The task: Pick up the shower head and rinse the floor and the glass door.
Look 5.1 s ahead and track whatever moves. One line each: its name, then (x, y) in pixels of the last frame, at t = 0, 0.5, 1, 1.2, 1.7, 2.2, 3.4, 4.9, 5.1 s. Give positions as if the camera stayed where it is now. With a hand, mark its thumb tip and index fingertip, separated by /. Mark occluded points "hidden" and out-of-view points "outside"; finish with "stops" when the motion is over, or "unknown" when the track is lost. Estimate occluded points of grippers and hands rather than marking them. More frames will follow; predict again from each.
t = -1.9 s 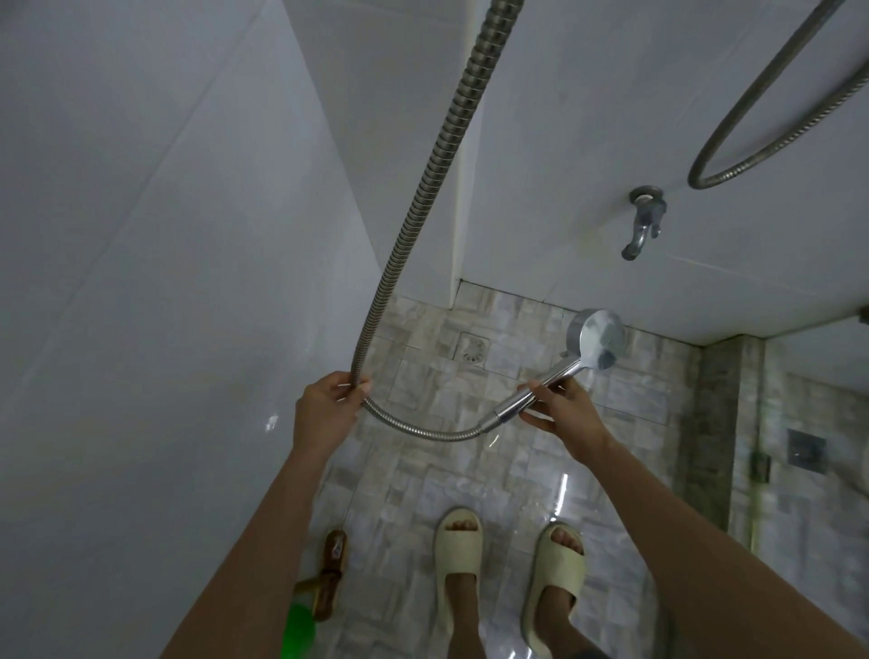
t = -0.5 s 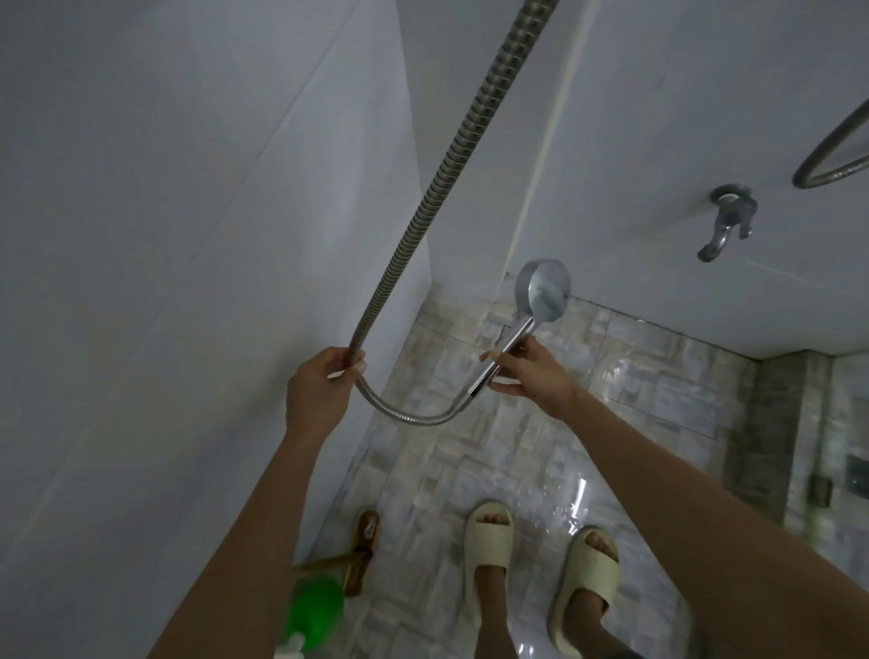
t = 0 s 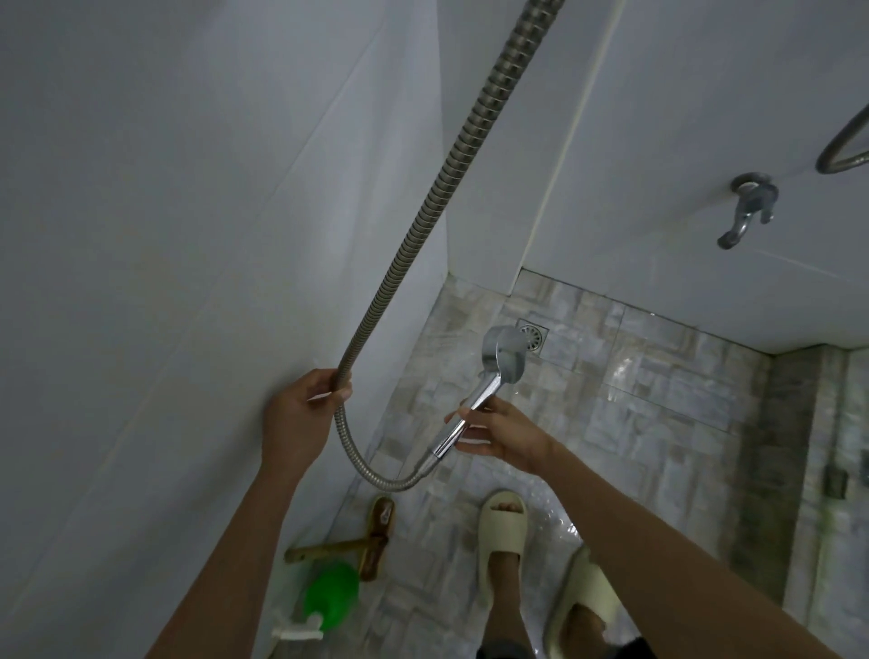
chrome shower head: (489, 385) (524, 510) (623, 637) (610, 613) (776, 648) hidden hidden hidden hidden
metal shower hose: (369, 319) (389, 391) (445, 410) (441, 391) (496, 356) outside outside hidden hidden
left hand: (349, 392)/(350, 380) (380, 468)/(380, 459) (436, 499)/(435, 486) (430, 480)/(429, 467) (469, 495)/(469, 477) outside outside unknown
right hand: (459, 412)/(456, 411) (493, 523)/(486, 522) (582, 609)/(580, 602) (568, 596)/(561, 580) (687, 620)/(687, 611) outside unknown

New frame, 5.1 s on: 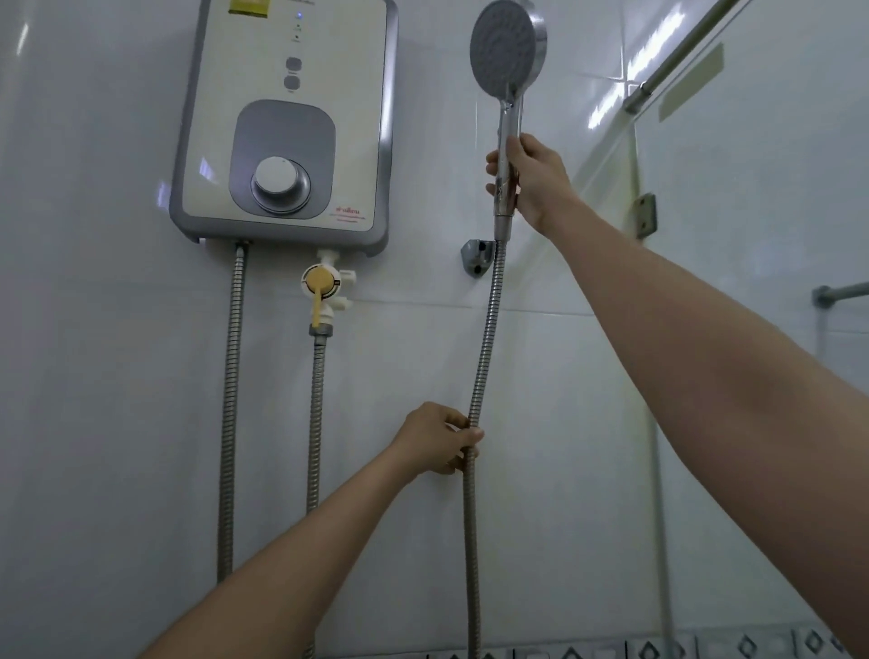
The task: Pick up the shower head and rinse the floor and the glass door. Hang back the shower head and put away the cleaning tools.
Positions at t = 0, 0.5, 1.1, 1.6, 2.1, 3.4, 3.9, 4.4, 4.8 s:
chrome shower head: (509, 103) (497, 101) (500, 132) (479, 229) hidden hidden hidden hidden hidden
metal shower hose: (470, 503) (448, 489) (449, 529) outside hidden hidden hidden hidden hidden
left hand: (481, 428)/(473, 434) (463, 422)/(456, 430) (460, 459)/(452, 465) outside unknown
right hand: (507, 145)/(495, 158) (493, 139)/(478, 147) (489, 193)/(474, 200) (344, 502)/(340, 469) unknown

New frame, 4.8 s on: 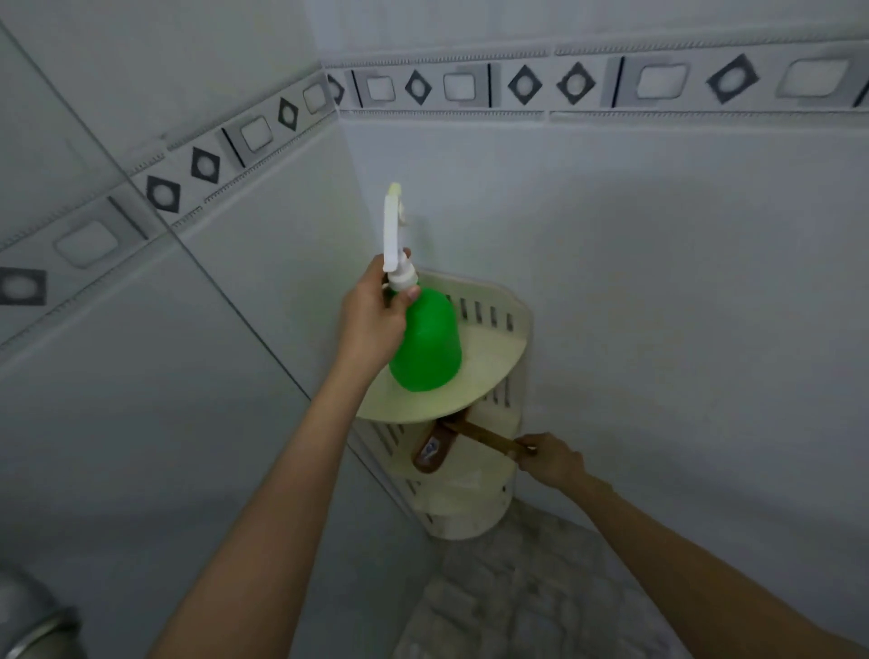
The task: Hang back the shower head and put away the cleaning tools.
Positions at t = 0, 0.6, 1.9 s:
green spray bottle: (422, 326) (417, 313) (398, 321)
wooden-handled scrub brush: (472, 432) (456, 428) (455, 457)
left hand: (412, 290)/(406, 251) (403, 278)/(392, 247) (426, 338)/(431, 318)
right hand: (509, 450)/(507, 448) (494, 439)/(491, 436) (587, 417)/(585, 408)

